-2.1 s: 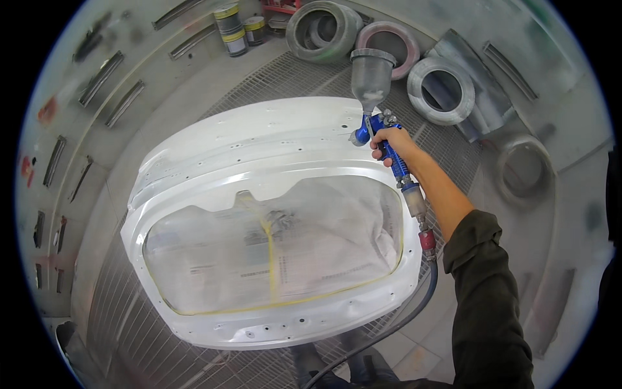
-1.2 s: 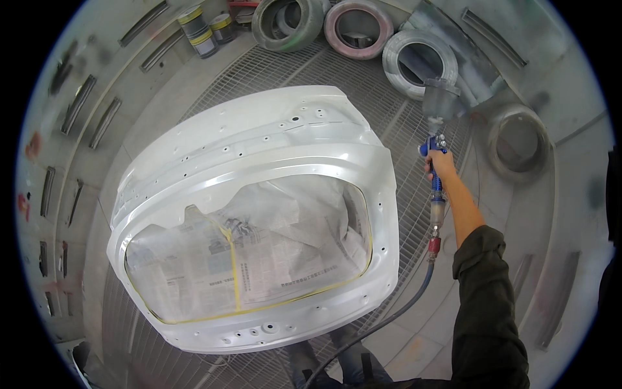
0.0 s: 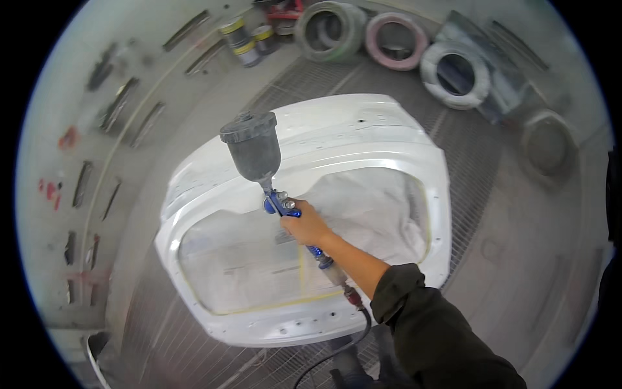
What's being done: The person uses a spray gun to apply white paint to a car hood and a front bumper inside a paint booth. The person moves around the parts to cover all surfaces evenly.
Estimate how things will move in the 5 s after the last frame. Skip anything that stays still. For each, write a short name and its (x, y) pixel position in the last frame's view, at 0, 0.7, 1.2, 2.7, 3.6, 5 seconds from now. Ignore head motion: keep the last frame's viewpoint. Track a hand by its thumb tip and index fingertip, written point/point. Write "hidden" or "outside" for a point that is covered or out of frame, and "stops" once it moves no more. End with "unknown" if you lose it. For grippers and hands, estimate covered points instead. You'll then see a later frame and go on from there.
blue spray gun with gray cup: (275, 199) (447, 181) (477, 202) (461, 261) (463, 268) (190, 311)
gray air hose: hidden hidden hidden hidden (391, 385) outside
right hand: (284, 220)/(277, 208) (444, 199)/(442, 199) (472, 217)/(471, 215) (458, 277)/(459, 269) (457, 277)/(458, 279) (192, 321)/(193, 308)

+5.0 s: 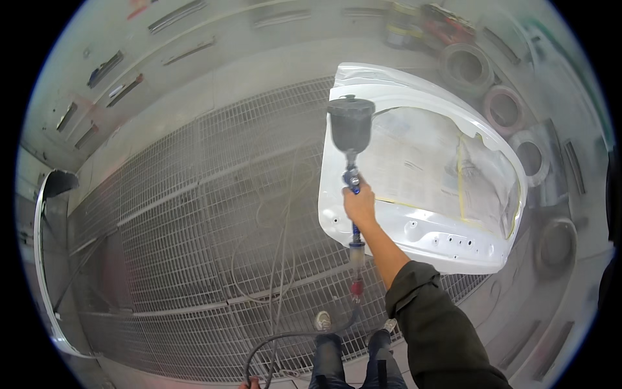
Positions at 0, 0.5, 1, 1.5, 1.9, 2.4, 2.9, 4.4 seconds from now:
blue spray gun with gray cup: (352, 177) (373, 139) (331, 205) (449, 229) (506, 249) (529, 264) (515, 258) (464, 257)
gray air hose: (292, 335) (303, 309) (295, 350) (353, 352) (417, 353) (458, 343) (429, 359) (383, 375)
left hand: (255, 376)/(257, 383) (260, 366)/(262, 374) (251, 369)/(253, 374) (294, 369)/(291, 373) (360, 375)/(353, 375) (417, 372)/(413, 369) (375, 378)/(369, 376) outside
right hand: (349, 190)/(357, 176) (364, 153)/(370, 141) (336, 222)/(336, 216) (446, 242)/(442, 238) (502, 258)/(500, 259) (523, 268)/(523, 270) (511, 266)/(510, 267) (460, 268)/(462, 272)

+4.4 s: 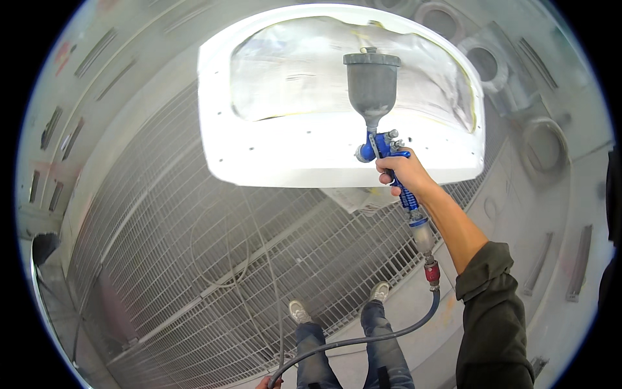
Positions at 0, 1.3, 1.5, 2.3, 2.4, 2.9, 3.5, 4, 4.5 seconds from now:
blue spray gun with gray cup: (376, 144) (505, 188) (487, 190) (240, 201) (216, 204) (302, 230) (422, 231) (478, 221) (505, 196)
gray air hose: (358, 340) (438, 305) (413, 315) (243, 328) (233, 325) (254, 319) (331, 308) (392, 289) (423, 273)
left hand: (278, 380)/(278, 374) (391, 345)/(381, 353) (356, 357)/(349, 359) (213, 370)/(214, 373) (209, 370)/(211, 373) (227, 364)/(227, 367) (286, 357)/(281, 360) (354, 333)/(345, 341) (402, 312)/(393, 315)
right hand: (379, 163)/(384, 168) (503, 199)/(501, 195) (487, 205)/(483, 200) (242, 226)/(249, 193) (222, 226)/(226, 196) (295, 247)/(297, 230) (411, 245)/(413, 234) (470, 231)/(471, 224) (498, 204)/(496, 200)

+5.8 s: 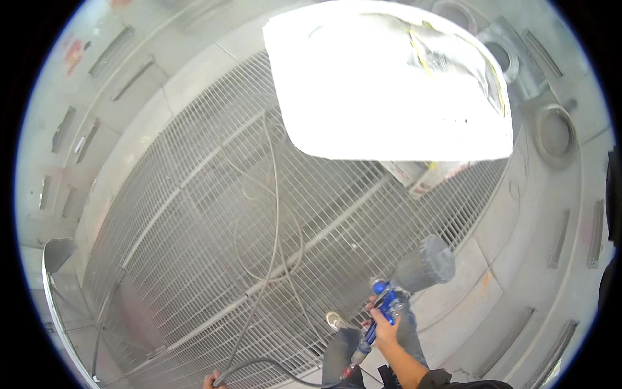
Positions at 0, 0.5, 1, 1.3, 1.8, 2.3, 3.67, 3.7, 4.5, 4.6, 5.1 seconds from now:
blue spray gun with gray cup: (388, 295) (236, 195) (82, 87) (80, 95) (74, 105) (46, 148) (52, 306) (53, 309) (86, 371) (96, 384) hidden
gray air hose: (272, 363) (196, 313) (187, 260) (159, 220) (124, 200) (110, 165) (104, 295) (105, 298) (141, 336) (151, 348) (197, 388)
left hand: (217, 373)/(218, 374) (146, 324)/(143, 326) (148, 272)/(145, 271) (131, 238)/(130, 242) (117, 216)/(116, 221) (104, 203)/(108, 211) (107, 303)/(113, 306) (108, 306)/(114, 308) (141, 336)/(148, 334) (150, 347)/(158, 345) outside
right hand: (372, 309)/(377, 298) (222, 206)/(228, 187) (84, 100)/(88, 74) (77, 105)/(80, 89) (74, 108)/(75, 110) (47, 147)/(47, 151) (52, 302)/(55, 306) (53, 305)/(56, 309) (85, 369)/(90, 372) (95, 382)/(99, 385) unknown

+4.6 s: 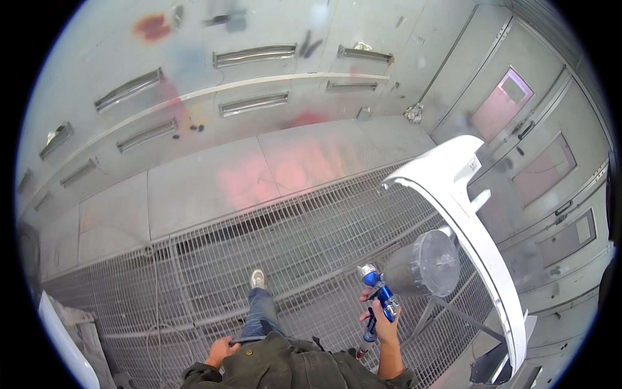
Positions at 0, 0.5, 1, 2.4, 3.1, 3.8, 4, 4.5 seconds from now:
blue spray gun with gray cup: (381, 290) (318, 162) (350, 96) (423, 84) (413, 93) (409, 92) (430, 96) (468, 104)
gray air hose: (253, 339) (244, 267) (280, 168) (352, 136) (415, 109) (422, 113) (427, 119) (441, 116)
left hand: (239, 346)/(231, 344) (205, 264)/(200, 265) (255, 161)/(253, 166) (426, 82)/(426, 85) (441, 118)/(440, 113) (449, 121)/(445, 116) (449, 129)/(446, 124) (461, 137)/(461, 133)
right hand: (374, 300)/(370, 290) (313, 161)/(315, 155) (345, 93)/(345, 95) (422, 84)/(430, 89) (413, 91)/(414, 95) (411, 92)/(410, 96) (431, 96)/(430, 100) (467, 103)/(465, 106)

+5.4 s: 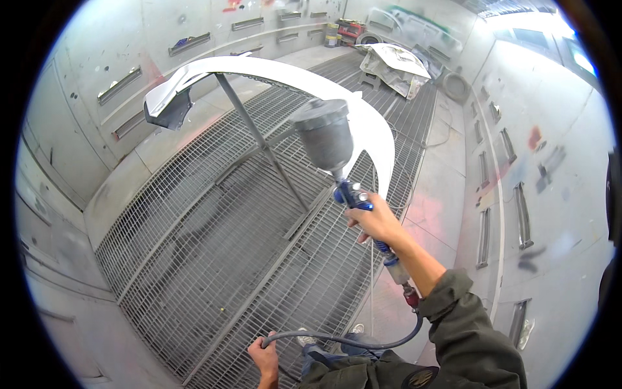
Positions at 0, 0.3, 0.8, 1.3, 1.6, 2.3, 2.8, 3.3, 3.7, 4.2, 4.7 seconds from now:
blue spray gun with gray cup: (346, 191) (355, 163) (402, 197) (381, 268) (372, 271) (416, 242) (384, 258) (377, 251) (395, 200) (414, 204) (399, 198)
gray air hose: (345, 341) (336, 329) (255, 330) (243, 338) (270, 324) (380, 316) (400, 300) (392, 289) (391, 278) (401, 278) (411, 281)
left hand: (271, 333)/(269, 349) (265, 335)/(263, 349) (210, 342)/(215, 351) (204, 359)/(208, 363) (234, 356)/(236, 362) (362, 338)/(357, 343) (401, 298)/(396, 300) (393, 288)/(390, 289) (390, 293)/(388, 295) (383, 297)/(386, 302) (382, 294)/(389, 298)
right hand: (351, 211)/(348, 192) (365, 183)/(364, 161) (389, 211)/(385, 217) (370, 274)/(366, 275) (363, 274)/(360, 275) (415, 248)/(410, 245) (392, 265)/(388, 253) (381, 256)/(378, 245) (395, 213)/(391, 208) (416, 209)/(410, 207) (401, 199)/(396, 202)

